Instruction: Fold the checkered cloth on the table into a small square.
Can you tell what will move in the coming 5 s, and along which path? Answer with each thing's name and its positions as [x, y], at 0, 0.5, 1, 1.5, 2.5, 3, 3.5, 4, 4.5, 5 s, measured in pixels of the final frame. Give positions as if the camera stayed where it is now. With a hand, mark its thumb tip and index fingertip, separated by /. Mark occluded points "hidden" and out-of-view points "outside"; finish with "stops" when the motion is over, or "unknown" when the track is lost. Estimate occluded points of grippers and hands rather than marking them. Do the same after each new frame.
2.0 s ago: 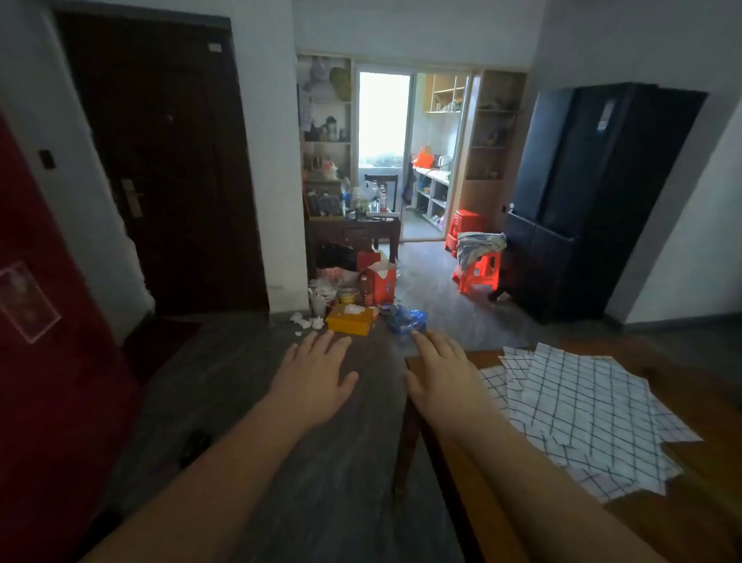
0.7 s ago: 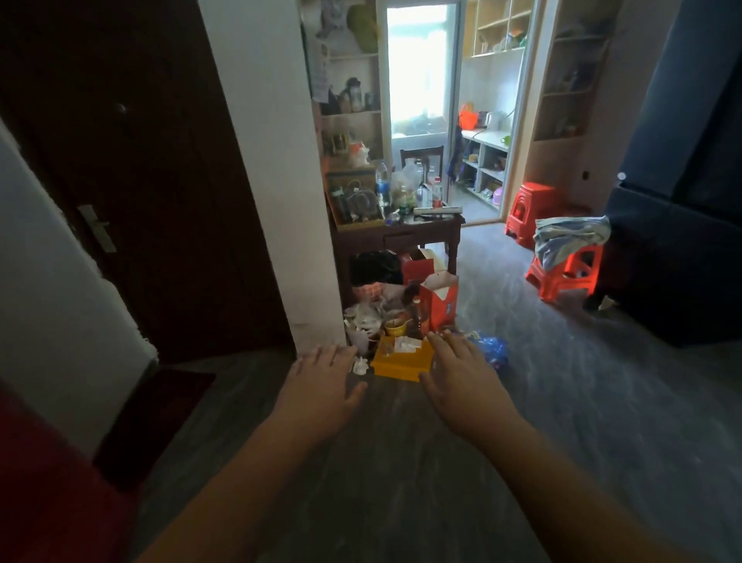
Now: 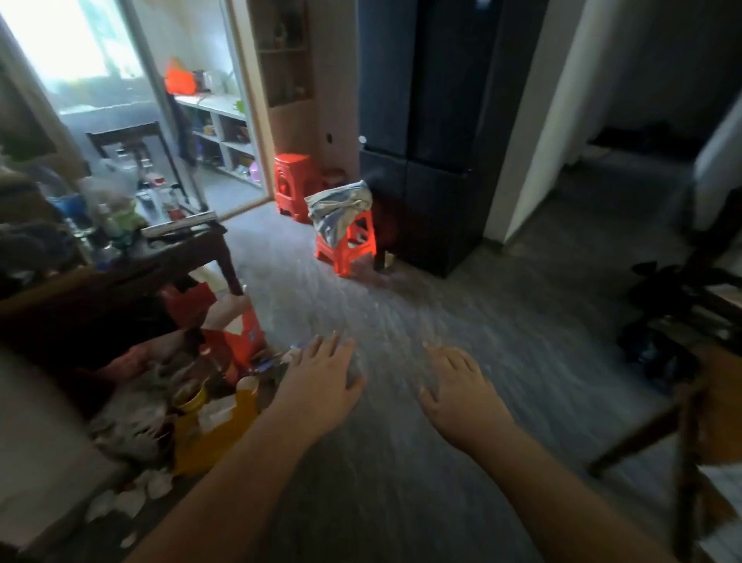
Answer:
white checkered cloth: [726, 488] [726, 488] [726, 488] [726, 488] outside outside outside outside outside outside
left hand: [367, 367]/[355, 328] [527, 316]/[531, 289] [713, 355]/[728, 338] outside outside [690, 414]/[724, 437] [705, 393]/[702, 398] outside outside outside
right hand: [418, 380]/[431, 337] [566, 339]/[596, 322] [729, 389]/outside outside [700, 473]/[736, 487] [693, 503]/[722, 506] [705, 506]/[713, 503] outside outside outside

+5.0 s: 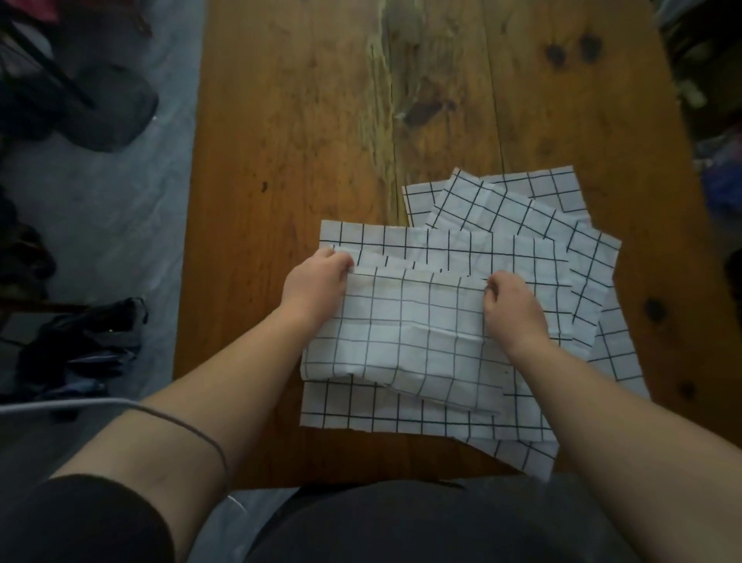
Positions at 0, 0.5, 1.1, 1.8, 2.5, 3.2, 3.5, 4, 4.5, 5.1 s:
white checkered cloth: [408, 332] [416, 321] [416, 313] [407, 317] [410, 318] [408, 313] stops
left hand: [344, 268]/[352, 266] [345, 287]/[344, 248] [322, 368]/[307, 348] [309, 384]/[311, 386] [382, 433]/[387, 388] [366, 427]/[362, 380] [378, 422]/[371, 374] [381, 425]/[384, 382] [364, 410]/[366, 384] [409, 395]/[402, 370]
right hand: [492, 286]/[488, 291] [502, 292]/[506, 278] [454, 408]/[445, 375] [453, 417]/[444, 386] [418, 433]/[411, 387] [477, 423]/[484, 379] [468, 421]/[475, 377] [449, 423]/[446, 381] [500, 388]/[510, 364] [501, 374]/[502, 370]

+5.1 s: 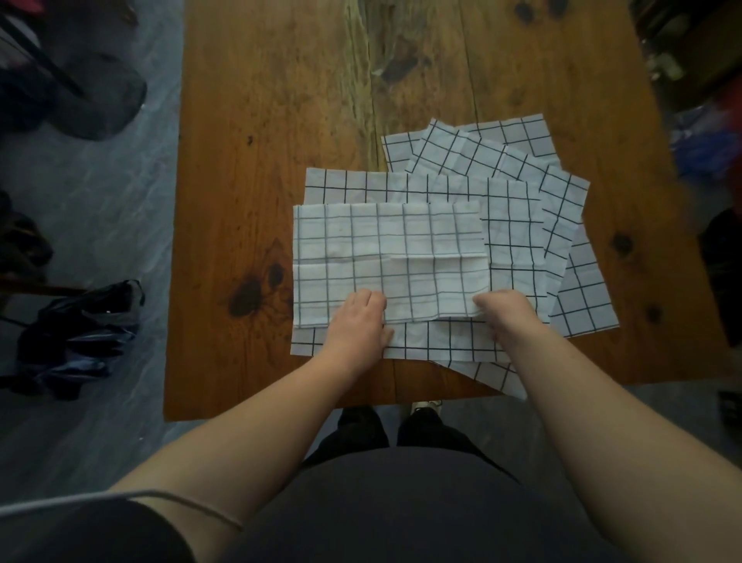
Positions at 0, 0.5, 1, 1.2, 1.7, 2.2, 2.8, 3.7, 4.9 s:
white checkered cloth: [390, 262] [384, 267] [361, 281] [404, 301] [544, 318] [601, 279] [605, 278] [626, 271] [585, 292]
left hand: [392, 324]/[386, 302] [367, 311]/[371, 306] [330, 286]/[334, 284] [384, 275]/[383, 271] [530, 252]/[508, 251] [527, 240]/[545, 234] [543, 250]/[536, 246] [567, 223]/[565, 222] [571, 206]/[580, 213]
right hand: [478, 302]/[480, 302] [472, 306]/[465, 305] [454, 281]/[448, 278] [458, 268]/[453, 259] [567, 265]/[533, 265] [682, 196]/[667, 158] [677, 218]/[669, 211] [714, 210]/[690, 221] [617, 256]/[617, 277]

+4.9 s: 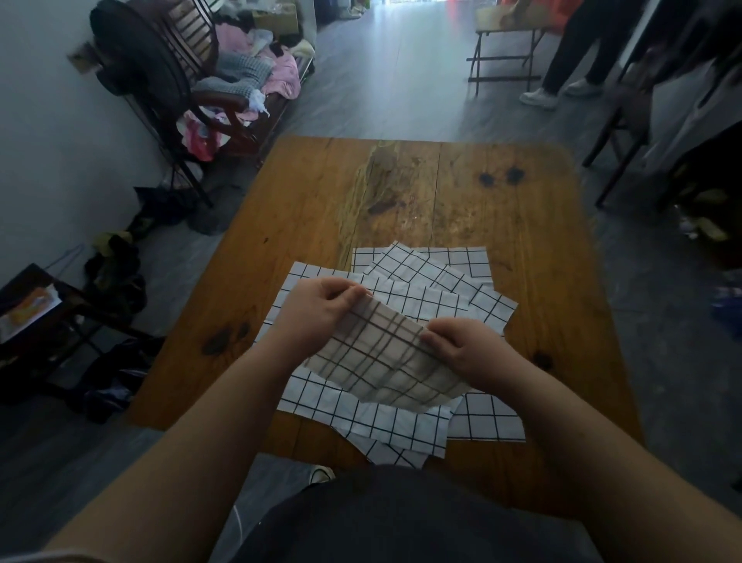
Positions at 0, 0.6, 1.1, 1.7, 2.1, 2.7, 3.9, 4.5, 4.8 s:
white checkered cloth: [383, 354] [394, 332] [382, 357] [361, 322] [349, 338] [406, 369] [387, 357] [377, 327] [383, 368]
left hand: [361, 287]/[371, 293] [388, 313]/[397, 320] [364, 292]/[373, 301] [332, 279]/[343, 284] [339, 272]/[338, 247] [403, 336]/[420, 332] [387, 317]/[398, 317] [362, 307]/[374, 309] [387, 323]/[398, 323]
right hand: [421, 335]/[423, 353] [404, 345]/[397, 327] [408, 331]/[412, 351] [424, 342]/[415, 319] [391, 335]/[382, 341] [412, 334]/[403, 332] [398, 328]/[402, 347] [409, 323]/[402, 305] [388, 333]/[392, 349]

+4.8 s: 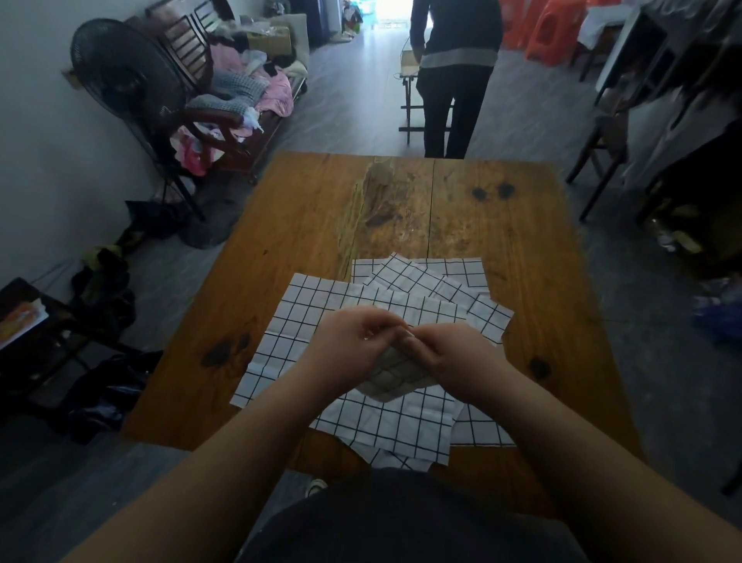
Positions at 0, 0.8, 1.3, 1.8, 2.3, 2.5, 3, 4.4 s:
white checkered cloth: [394, 371] [386, 362] [399, 364] [420, 338] [399, 367] [414, 357] [432, 340] [387, 321]
left hand: [397, 328]/[408, 327] [385, 321]/[397, 323] [407, 330]/[400, 354] [369, 341]/[374, 360] [413, 322]/[413, 338] [419, 330]/[414, 353] [382, 346]/[388, 365] [354, 325]/[371, 322]
right hand: [398, 337]/[401, 354] [393, 335]/[395, 348] [413, 320]/[420, 345] [457, 288]/[449, 315] [417, 322]/[427, 349] [431, 308]/[439, 337] [466, 280]/[460, 308] [416, 322]/[402, 311]

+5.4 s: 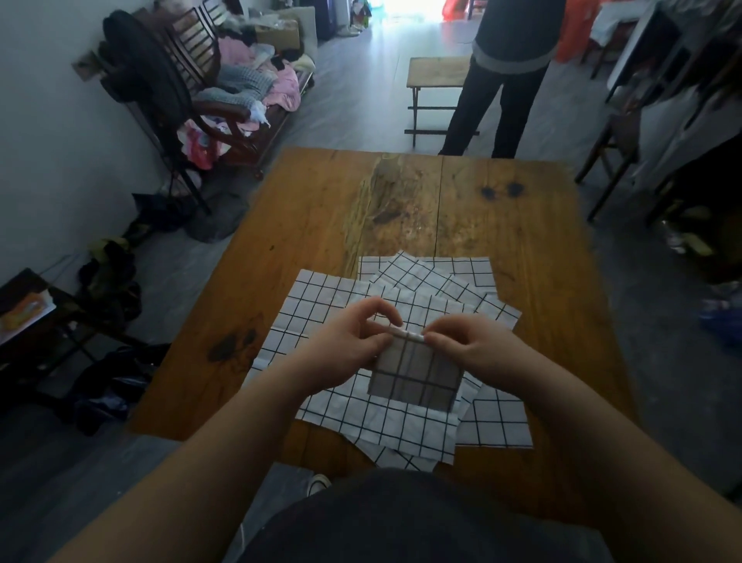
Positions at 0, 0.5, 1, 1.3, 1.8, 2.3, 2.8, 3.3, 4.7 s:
white checkered cloth: [415, 369] [435, 400] [434, 412] [393, 400] [236, 378] [234, 421] [375, 516] outside outside
left hand: [391, 336]/[398, 327] [413, 372]/[417, 377] [427, 360]/[428, 363] [387, 345]/[386, 354] [227, 335]/[228, 342] [241, 366]/[243, 371] [404, 473]/[402, 482] outside outside
right hand: [426, 336]/[419, 341] [428, 360]/[426, 368] [423, 368]/[424, 380] [384, 359]/[391, 375] [269, 360]/[273, 371] [247, 390]/[253, 412] [398, 526]/[391, 527] outside outside

